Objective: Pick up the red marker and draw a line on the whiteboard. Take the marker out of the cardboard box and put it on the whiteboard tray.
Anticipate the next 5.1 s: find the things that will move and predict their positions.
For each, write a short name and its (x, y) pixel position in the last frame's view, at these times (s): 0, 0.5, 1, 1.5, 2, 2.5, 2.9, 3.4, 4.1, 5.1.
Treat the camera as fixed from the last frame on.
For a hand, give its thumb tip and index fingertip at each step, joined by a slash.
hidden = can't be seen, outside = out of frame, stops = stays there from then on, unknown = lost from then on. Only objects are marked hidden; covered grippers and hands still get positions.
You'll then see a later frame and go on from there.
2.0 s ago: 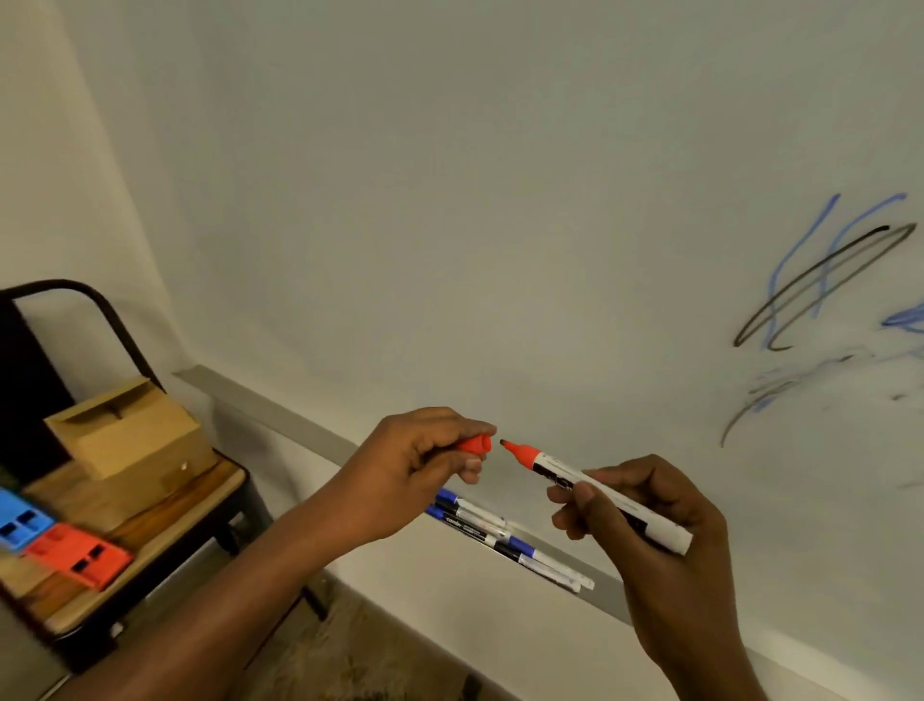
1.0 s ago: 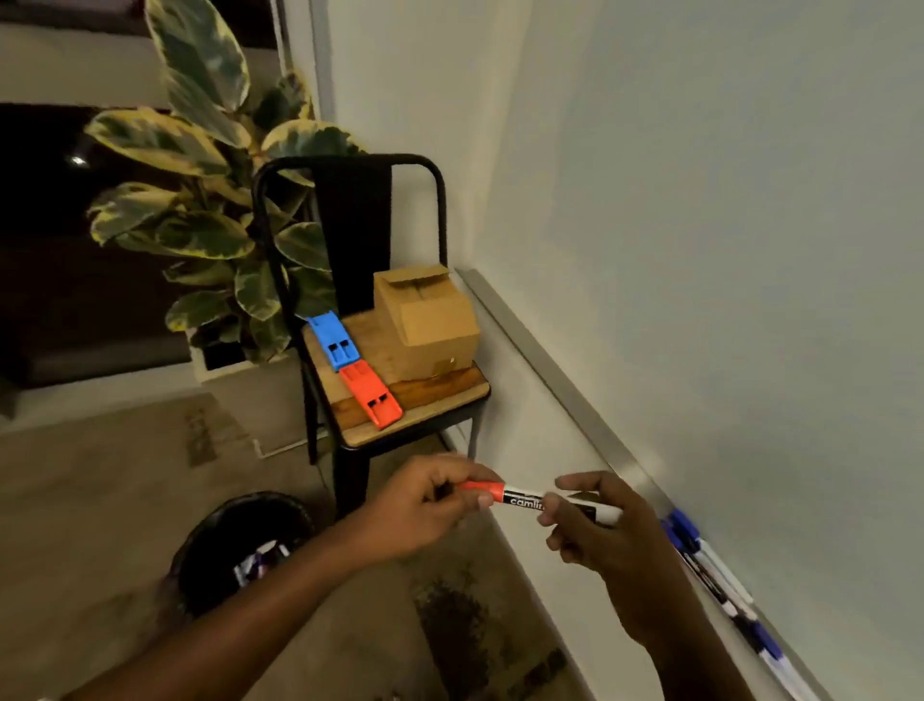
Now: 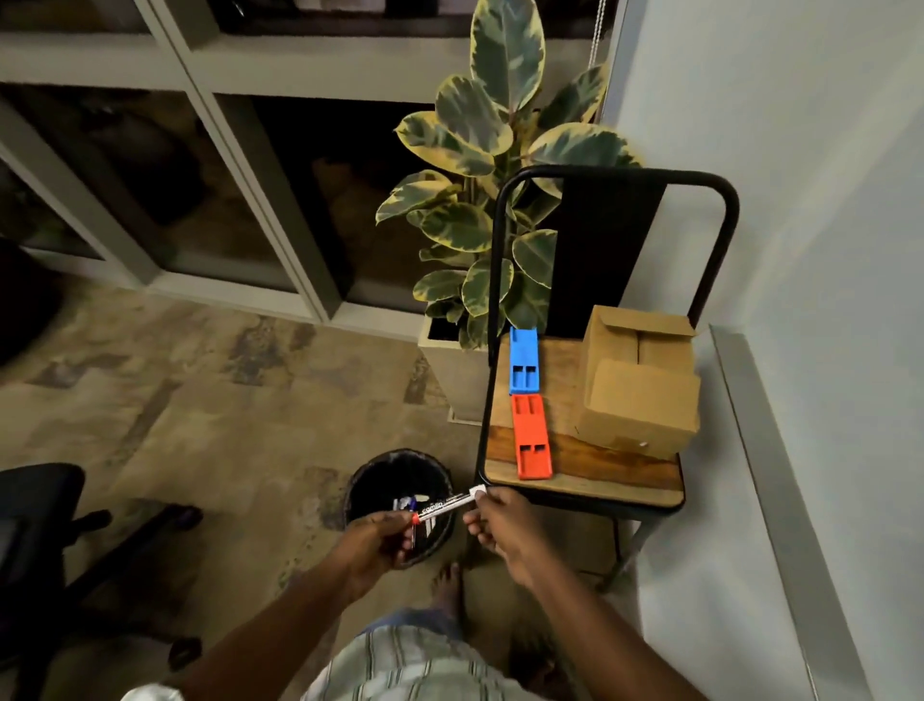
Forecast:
red marker: (446, 504) (385, 472) (395, 441) hidden hidden hidden hidden hidden hidden hidden
cardboard box: (638, 382) (638, 382) (638, 382) (638, 382) (631, 379) (630, 382) (619, 382) (617, 389) (619, 396) (633, 399)
left hand: (406, 524)/(414, 523) (373, 479)/(373, 481) (393, 432)/(392, 436) (493, 359)/(493, 361) (603, 351)/(609, 325) (666, 361)/(621, 291) (653, 367)/(610, 285) (623, 337)/(630, 291) (588, 323)/(586, 325) (521, 336)/(519, 358)
right hand: (476, 494)/(469, 502) (465, 469)/(465, 478) (472, 411)/(469, 411) (620, 334)/(639, 338) (653, 353)/(663, 389) (656, 399)/(667, 407) (648, 404)/(667, 395) (642, 387)/(689, 364) (724, 381)/(773, 375) (602, 354)/(608, 360)

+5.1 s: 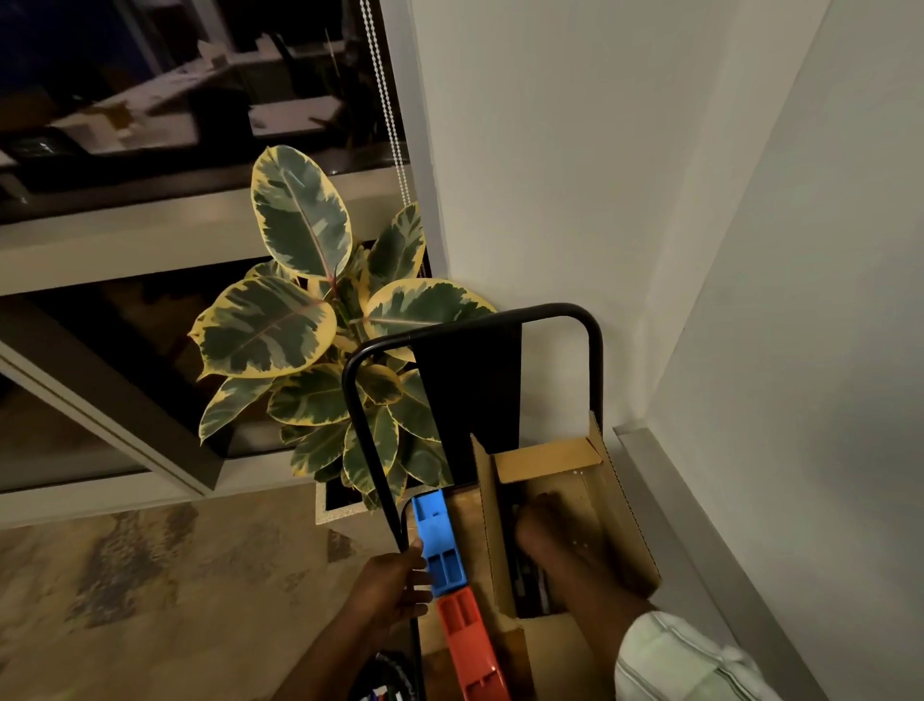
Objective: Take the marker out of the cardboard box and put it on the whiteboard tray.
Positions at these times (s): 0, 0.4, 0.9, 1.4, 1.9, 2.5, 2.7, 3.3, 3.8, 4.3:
white-capped marker: hidden hidden (612, 554) outside outside hidden hidden outside stops
pair of red and blue markers: hidden hidden (584, 521) outside outside hidden hidden hidden hidden hidden
left hand: (422, 543)/(429, 568) (437, 529)/(439, 541) (494, 498)/(502, 511) (626, 640)/(653, 665) outside outside unknown
right hand: (521, 511)/(530, 509) (538, 508)/(537, 521) (563, 500)/(575, 500) (589, 669)/(620, 646) outside unknown

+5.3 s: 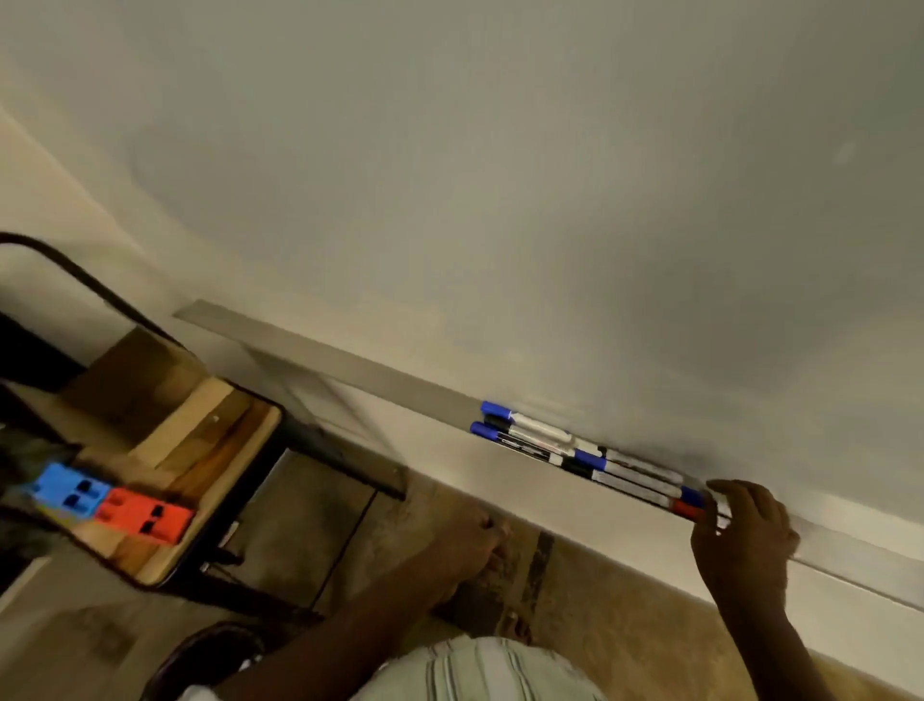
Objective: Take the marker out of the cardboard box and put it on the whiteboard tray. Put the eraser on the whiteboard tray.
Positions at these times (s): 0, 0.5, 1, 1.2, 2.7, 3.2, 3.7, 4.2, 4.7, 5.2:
pair of red and blue markers: (716, 512) hidden hidden hidden (734, 521) stops
blue eraser: (69, 490) (69, 490) (69, 490) (70, 490) hidden (517, 511) (538, 497) (478, 433) (428, 389) (434, 395)
red eraser: (144, 516) (144, 516) (144, 516) (154, 515) (425, 517) (788, 564) (903, 570) (877, 563) stops
left hand: (508, 524)/(512, 548) (304, 558)/(306, 559) (26, 526)/(29, 515) (30, 513)/(38, 463) unknown
right hand: (707, 510)/(713, 495) (361, 540)/(369, 531) (150, 537)/(167, 510) (135, 528)/(149, 505) (394, 543)/(419, 495) (807, 617)/(808, 539) outside outside/(909, 557) (904, 633)/(900, 572) (898, 633)/(895, 568)

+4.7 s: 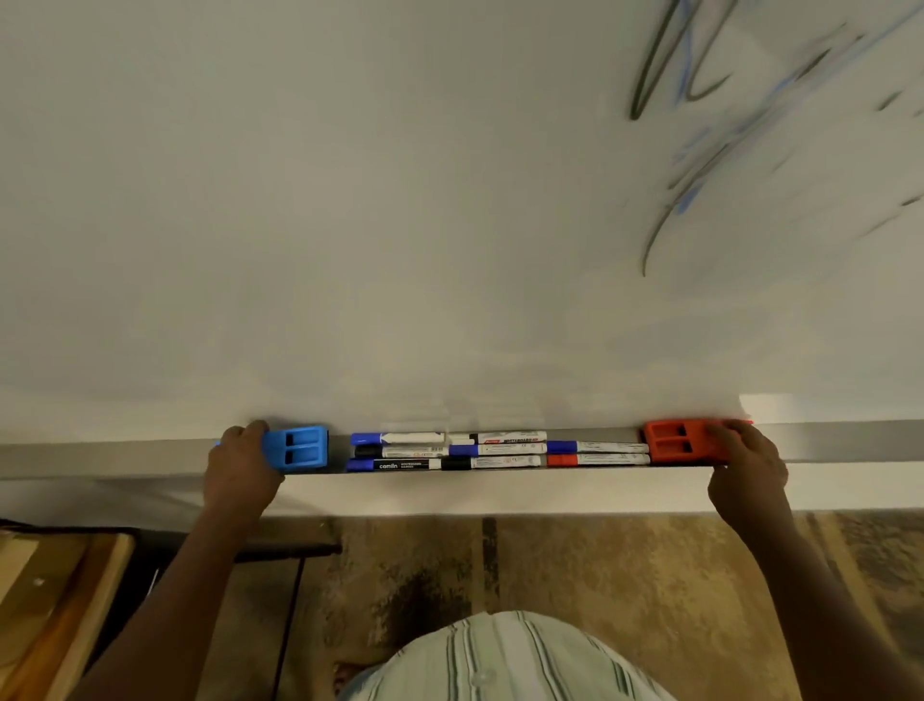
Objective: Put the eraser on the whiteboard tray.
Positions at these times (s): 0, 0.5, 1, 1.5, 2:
blue eraser: (282, 449) (293, 451) (311, 448) (314, 448) (306, 452)
left hand: (276, 482)/(263, 437) (292, 486)/(280, 437) (309, 474)/(295, 438) (312, 474)/(298, 439) (316, 502)/(281, 473)
right hand: (731, 487)/(716, 441) (727, 490)/(712, 439) (717, 490)/(704, 439) (699, 488)/(704, 442) (649, 503)/(660, 463)

